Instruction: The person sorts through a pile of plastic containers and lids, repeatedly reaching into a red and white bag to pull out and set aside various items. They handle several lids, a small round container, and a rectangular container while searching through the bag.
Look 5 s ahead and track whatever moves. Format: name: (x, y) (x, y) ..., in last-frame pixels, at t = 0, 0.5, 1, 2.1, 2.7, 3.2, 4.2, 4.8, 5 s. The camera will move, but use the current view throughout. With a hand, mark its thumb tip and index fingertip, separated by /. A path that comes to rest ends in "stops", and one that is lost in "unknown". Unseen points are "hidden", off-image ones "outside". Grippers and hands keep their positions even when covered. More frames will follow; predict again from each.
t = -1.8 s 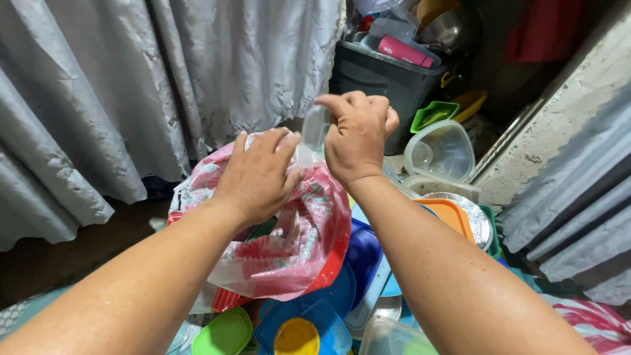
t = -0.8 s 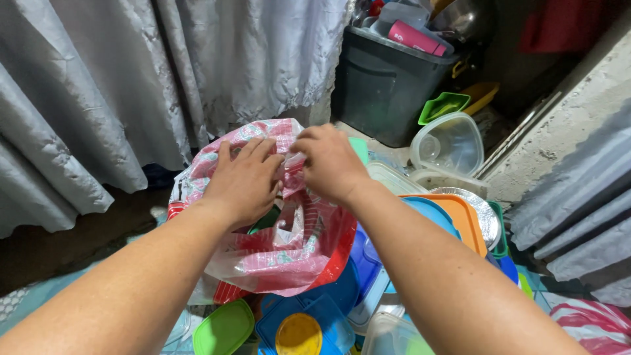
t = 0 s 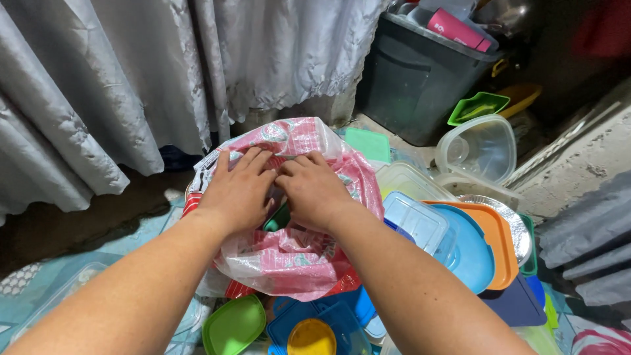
red and white woven bag: (286, 215) (277, 213) (272, 214) (270, 221) (272, 215) (277, 207) (294, 221) (303, 223) (298, 219)
dark green plastic lid: (277, 218) (277, 218) (277, 218) (271, 218) (268, 210) (269, 201) (288, 171) (334, 152) (360, 163)
left hand: (272, 199)/(272, 172) (261, 207)/(263, 195) (261, 207)/(259, 205) (260, 216)/(256, 214) (265, 215)/(257, 204) (267, 204)/(261, 201) (273, 185)/(270, 167) (313, 159)/(309, 119) (332, 171)/(336, 142)
right hand: (291, 203)/(281, 188) (291, 212)/(284, 199) (287, 216)/(284, 213) (291, 229)/(281, 214) (284, 211)/(280, 205) (284, 200)/(276, 194) (311, 162)/(300, 150) (360, 133)/(338, 108) (383, 139)/(358, 123)

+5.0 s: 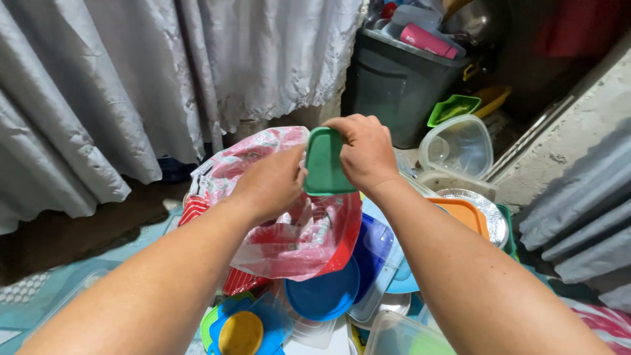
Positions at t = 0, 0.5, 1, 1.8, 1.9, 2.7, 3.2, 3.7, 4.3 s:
red and white woven bag: (278, 212) (277, 208) (276, 211) (269, 210) (268, 209) (264, 206) (258, 209) (258, 213) (259, 216)
dark green plastic lid: (328, 162) (372, 188) (359, 267) stops
left hand: (305, 170)/(308, 146) (317, 193)/(324, 166) (281, 200)/(281, 174) (239, 209)/(249, 185) (239, 209)/(249, 186) (241, 206)/(247, 189) (237, 207)/(238, 206) (241, 210)/(237, 210) (246, 208)/(247, 207)
right hand: (347, 141)/(326, 129) (380, 158)/(365, 158) (319, 169)/(302, 162) (274, 206)/(262, 197) (274, 207)/(263, 197) (273, 207)/(262, 196) (271, 218)/(257, 200) (271, 223)/(259, 205) (271, 223)/(267, 213)

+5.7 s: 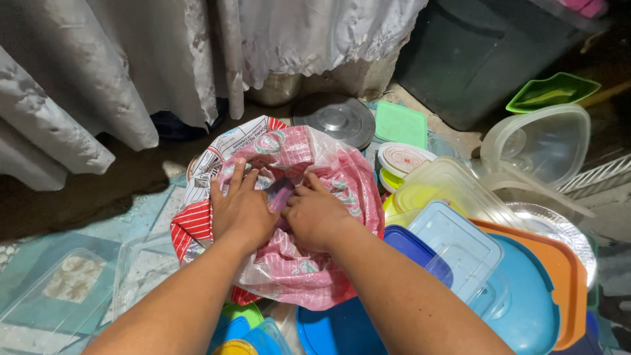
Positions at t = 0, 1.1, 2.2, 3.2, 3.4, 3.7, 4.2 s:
red and white woven bag: (283, 215) (318, 260) (335, 254) (314, 243) (307, 237) (306, 229) (296, 209)
small round pink lid: (280, 196) (312, 173) (475, 225) hidden hidden hidden hidden
left hand: (274, 215)/(265, 205) (298, 184)/(284, 172) (446, 218)/(440, 188) (314, 200)/(310, 185) (286, 203)/(283, 193) (266, 204)/(269, 201) (262, 211)/(269, 199)
right hand: (302, 242)/(294, 218) (324, 188)/(301, 141) (514, 165)/(496, 173) (361, 219)/(338, 196) (328, 230)/(307, 209) (304, 226)/(288, 208) (299, 223)/(283, 201)

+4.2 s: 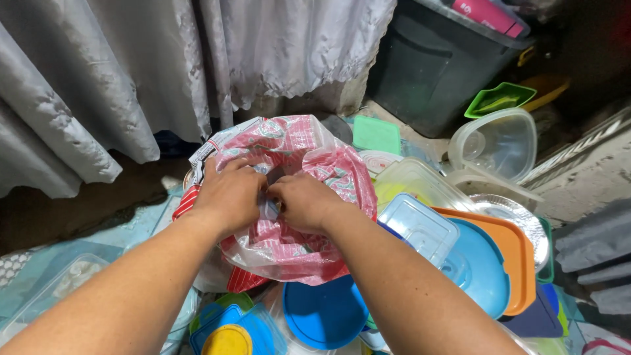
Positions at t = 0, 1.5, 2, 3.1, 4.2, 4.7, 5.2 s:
red and white woven bag: (282, 202) (268, 212) (269, 210) (289, 204) (313, 224) (325, 224) (322, 210)
translucent white plastic lid: (268, 205) (262, 201) (260, 201) (272, 178) (328, 137) (387, 103) (450, 115)
left hand: (254, 204)/(259, 195) (243, 222)/(243, 211) (245, 213)/(240, 208) (261, 199)/(256, 188) (302, 163)/(294, 154) (353, 143)/(343, 127) (411, 168)/(406, 147)
right hand: (285, 212)/(271, 197) (272, 225)/(264, 216) (271, 221)/(264, 213) (287, 175)/(281, 150) (359, 110)/(349, 90) (421, 89)/(420, 52) (467, 103)/(461, 64)

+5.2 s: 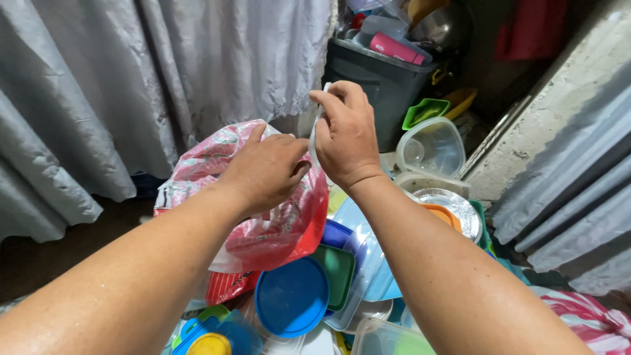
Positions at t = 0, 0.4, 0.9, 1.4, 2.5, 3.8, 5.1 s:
red and white woven bag: (248, 205) (246, 203) (247, 201) (245, 204) (236, 210) (228, 225) (226, 230)
translucent white plastic lid: (317, 128) (338, 120) hidden hidden hidden hidden hidden
left hand: (305, 167)/(303, 154) (324, 179)/(331, 152) (325, 181)/(328, 156) (298, 182)/(299, 158) (220, 203)/(220, 189) (205, 224)/(207, 222) (208, 230)/(205, 227)
right hand: (326, 120)/(314, 98) (347, 126)/(333, 107) (352, 146)/(345, 136) (318, 161)/(310, 153) (246, 205)/(231, 200) (240, 239)/(232, 226) (245, 246)/(231, 231)

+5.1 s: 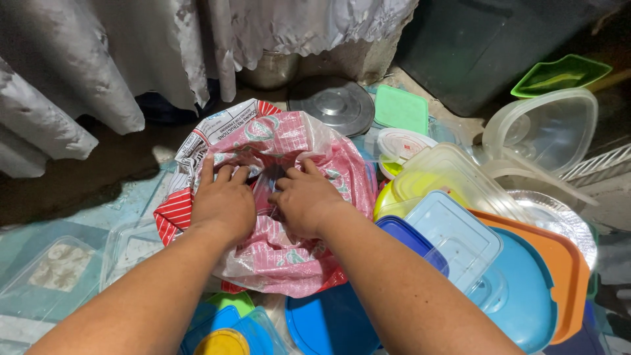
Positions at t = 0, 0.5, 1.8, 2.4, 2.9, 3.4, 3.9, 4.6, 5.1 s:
red and white woven bag: (270, 202) (273, 201) (332, 244) (341, 319) (348, 281) (352, 270) (348, 256) (322, 235) (309, 233)
left hand: (245, 198)/(241, 189) (254, 193)/(242, 184) (334, 243)/(311, 209) (391, 244)/(340, 196) (432, 131)/(394, 112) (544, 173)/(515, 116) (533, 212)/(493, 136) (374, 195)/(373, 162) (294, 212)/(297, 179)
right hand: (293, 232)/(276, 204) (288, 231)/(277, 205) (339, 232)/(320, 201) (465, 111)/(451, 98) (585, 45)/outside outside outside (439, 174)/(409, 152) (339, 200)/(325, 191)

